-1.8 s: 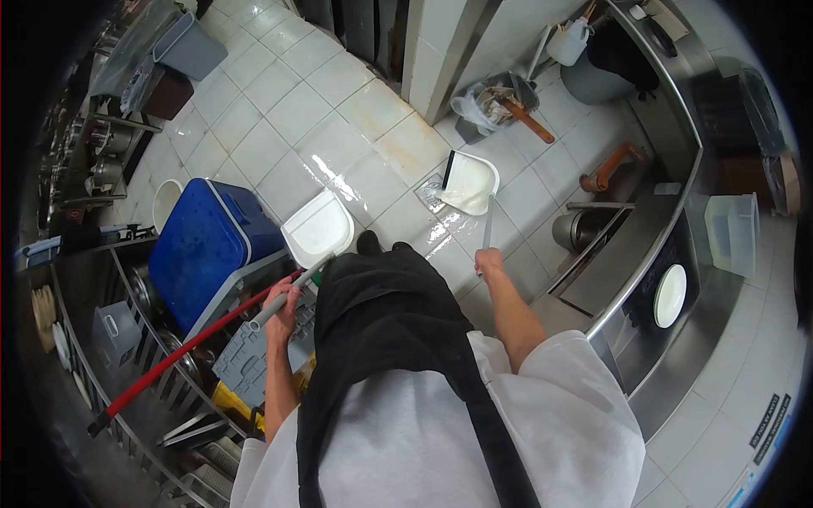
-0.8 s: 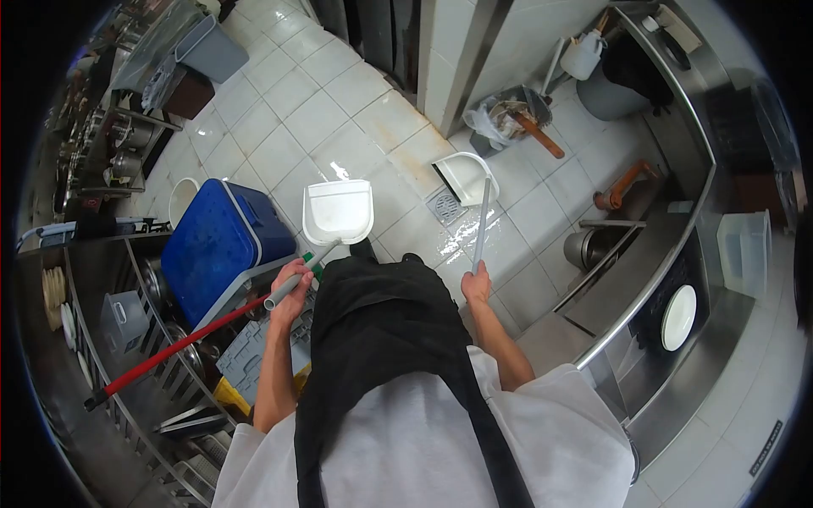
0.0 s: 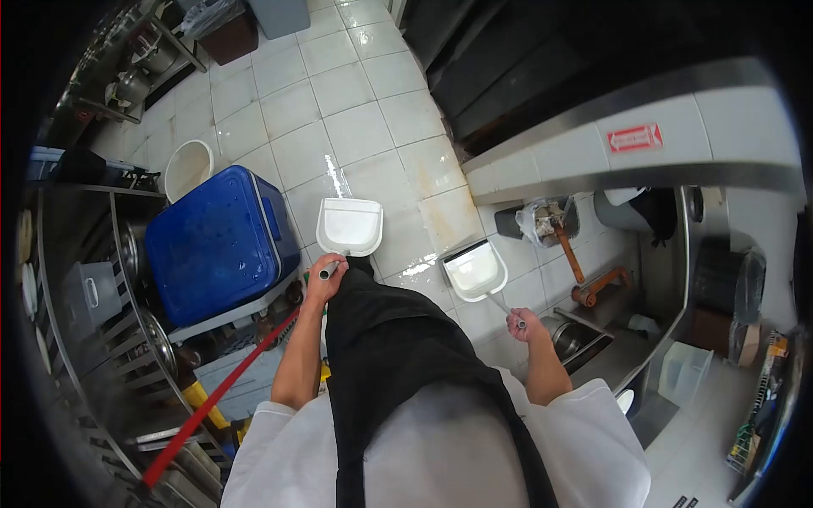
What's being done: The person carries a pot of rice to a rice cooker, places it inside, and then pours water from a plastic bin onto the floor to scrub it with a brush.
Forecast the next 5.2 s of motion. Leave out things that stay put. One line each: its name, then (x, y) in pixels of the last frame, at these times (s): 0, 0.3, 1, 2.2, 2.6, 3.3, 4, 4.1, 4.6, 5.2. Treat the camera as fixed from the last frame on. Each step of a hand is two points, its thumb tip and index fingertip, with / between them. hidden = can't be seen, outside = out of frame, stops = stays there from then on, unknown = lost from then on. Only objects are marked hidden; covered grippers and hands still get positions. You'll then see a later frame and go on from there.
white long-handled dustpan: (349, 226) (334, 197) (304, 116) (234, 138) (232, 141) (210, 145) (206, 149) (200, 148) (193, 160) (201, 168)
white dustpan with black lip: (475, 271) (420, 221) (247, 89) (169, 121) (166, 116) (132, 114) (132, 126) (132, 129) (151, 152) (181, 175)
white plastic bucket: (191, 170) (191, 170) (191, 170) (180, 169) (183, 129) (192, 90) stops
left hand: (347, 260)/(342, 256) (312, 199)/(308, 202) (268, 97)/(266, 87) (179, 99)/(174, 101) (173, 99)/(169, 100) (136, 118)/(138, 118) (133, 137)/(121, 143) (128, 136)/(117, 143) (120, 157)/(115, 161) (146, 145)/(140, 159)
right hand: (511, 306)/(514, 311) (465, 244)/(466, 249) (274, 73)/(271, 76) (181, 140)/(185, 136) (190, 103)/(194, 102) (148, 135)/(151, 142) (139, 143)/(139, 146) (136, 145)/(136, 147) (133, 157)/(137, 163) (191, 77)/(199, 79)

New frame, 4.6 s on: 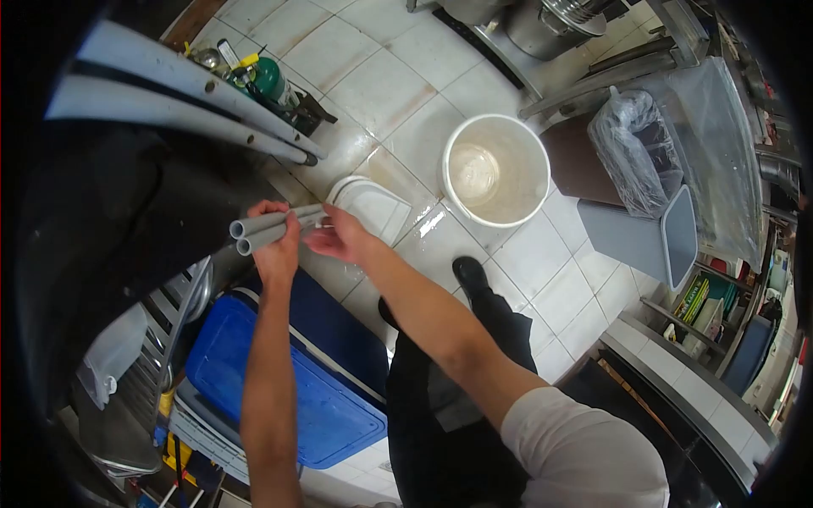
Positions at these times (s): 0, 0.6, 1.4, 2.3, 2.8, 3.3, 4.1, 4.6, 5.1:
white dustpan with black lip: (352, 194) (344, 218) (344, 218) (344, 218) hidden hidden hidden hidden hidden
white plastic bucket: (495, 170) (495, 170) (496, 206) (462, 20) outside outside hidden hidden hidden
left hand: (294, 212)/(277, 201) (357, 268)/(323, 260) (508, 410)/(479, 414) (458, 398)/(446, 396) outside (182, 3)/(176, 10) unknown
right hand: (320, 203)/(313, 212) (524, 193)/(520, 204) (563, 230)/(557, 221) (560, 24)/(546, 29) unknown

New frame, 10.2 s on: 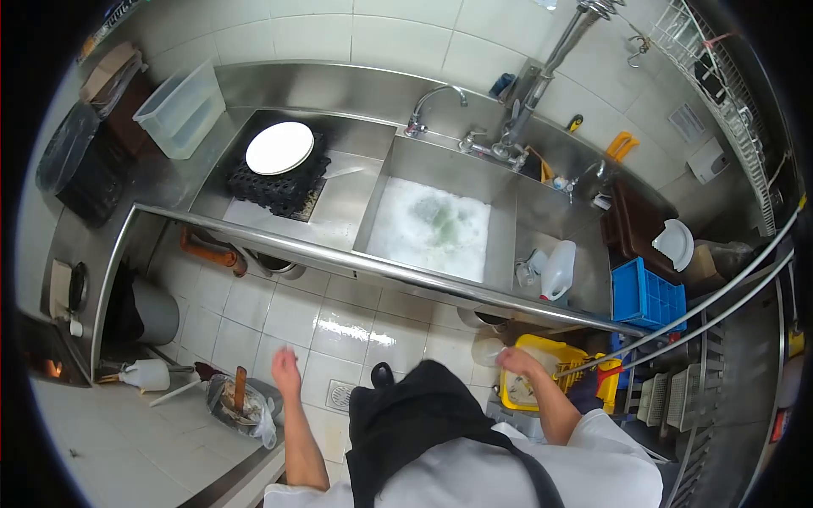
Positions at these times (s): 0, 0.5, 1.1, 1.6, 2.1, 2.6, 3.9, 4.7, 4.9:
translucent plastic bin: (180, 112) (180, 112) (180, 112) (179, 111) (177, 129) (168, 126) (346, 408) (407, 432) (405, 419)
left hand: (293, 351)/(293, 356) (373, 210)/(372, 191) (201, 190)/(190, 184) (165, 200)/(160, 196) (124, 143)/(126, 147) (109, 145)/(109, 155) (284, 452)/(280, 443) (377, 428)/(375, 421) (376, 409)/(374, 403)
right hand: (497, 358)/(496, 353) (443, 172)/(442, 170) (246, 78)/(245, 79) (164, 95)/(172, 93) (172, 101)/(170, 100) (153, 92)/(155, 87) (353, 433)/(335, 392) (425, 422)/(427, 408) (425, 409)/(428, 396)

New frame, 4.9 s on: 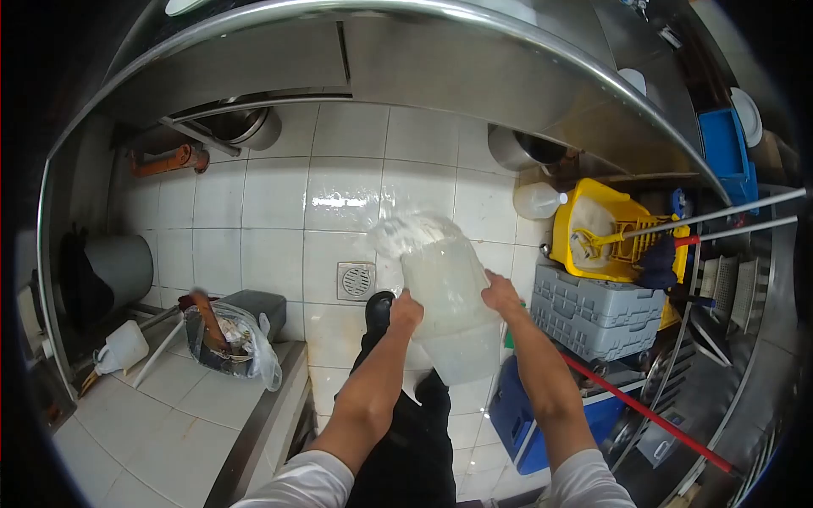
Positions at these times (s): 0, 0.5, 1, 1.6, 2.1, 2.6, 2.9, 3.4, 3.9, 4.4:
translucent plastic bin: (452, 305) (488, 311) (493, 383) (488, 349) (516, 309) (542, 288) (562, 277) (556, 269) (638, 316) hidden
left hand: (412, 300)/(407, 290) (449, 311)/(443, 288) (341, 420)/(325, 402) (288, 389)/(283, 373) outside outside outside outside outside (314, 412)/(302, 411)
right hand: (489, 289)/(488, 268) (528, 332)/(538, 303) (513, 382)/(519, 359) (514, 357)/(519, 333) (545, 310)/(556, 286) (542, 274)/(546, 260) (546, 255)/(551, 243) (574, 217)/(575, 217) (685, 295)/(679, 281) unknown

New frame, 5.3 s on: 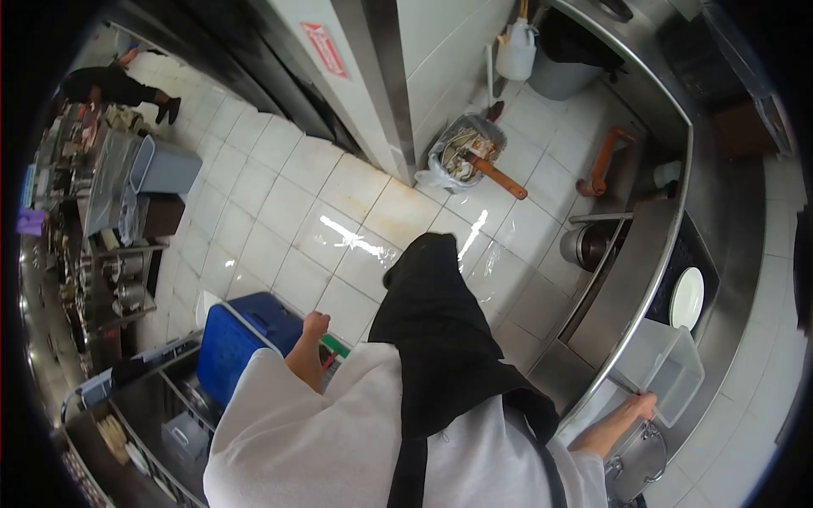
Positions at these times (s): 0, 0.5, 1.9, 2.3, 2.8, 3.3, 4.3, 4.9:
dark red floor brush with pale handle: (494, 112) (494, 112) (494, 112) (494, 112) (494, 112) (498, 128) (446, 270) (285, 162)
left hand: (329, 312)/(328, 318) (339, 359)/(338, 360) (304, 250)/(295, 237) outside unknown
right hand: (653, 387)/(653, 394) (646, 380)/(655, 396) (478, 355)/(480, 346) (507, 151)/(503, 149) unknown

